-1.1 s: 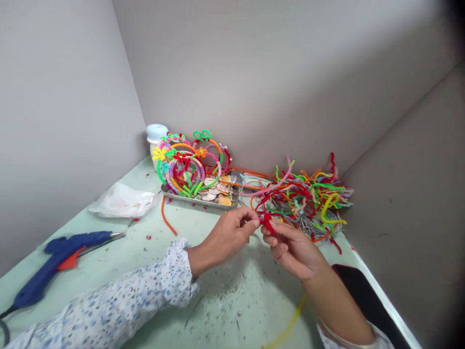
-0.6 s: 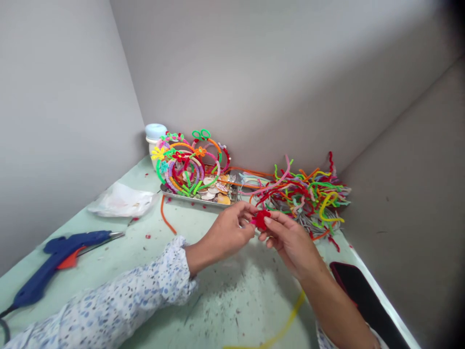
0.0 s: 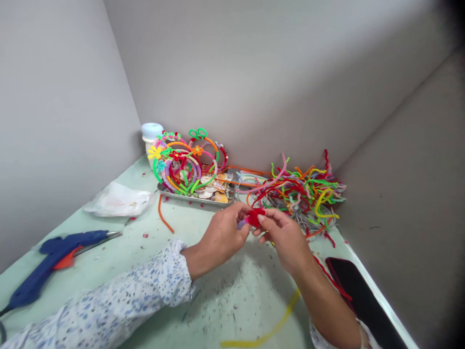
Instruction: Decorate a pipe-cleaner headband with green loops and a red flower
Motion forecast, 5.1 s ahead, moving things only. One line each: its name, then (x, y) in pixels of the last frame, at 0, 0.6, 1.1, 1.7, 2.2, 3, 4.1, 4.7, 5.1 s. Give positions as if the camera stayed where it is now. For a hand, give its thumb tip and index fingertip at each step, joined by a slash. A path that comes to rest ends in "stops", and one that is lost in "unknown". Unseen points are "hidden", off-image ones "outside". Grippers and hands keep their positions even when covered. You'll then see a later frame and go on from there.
pipe-cleaner headband with red flower: (254, 220) (254, 219) (253, 219) (253, 221) (252, 222) (248, 223) (247, 218) (258, 223) (257, 230)
left hand: (248, 224)/(254, 215) (248, 222)/(251, 215) (250, 224)/(249, 229) (247, 223)/(250, 227) (247, 225)/(251, 228) (247, 219)/(244, 226) (246, 214)/(243, 219) (258, 223)/(258, 223) (257, 227)/(261, 228)
right hand: (257, 216)/(256, 216) (256, 214)/(255, 215) (255, 214)/(255, 216) (257, 216)/(257, 218) (256, 219)/(254, 219) (255, 222)/(249, 215) (259, 219)/(257, 216) (269, 219)/(264, 209) (261, 220)/(257, 216)

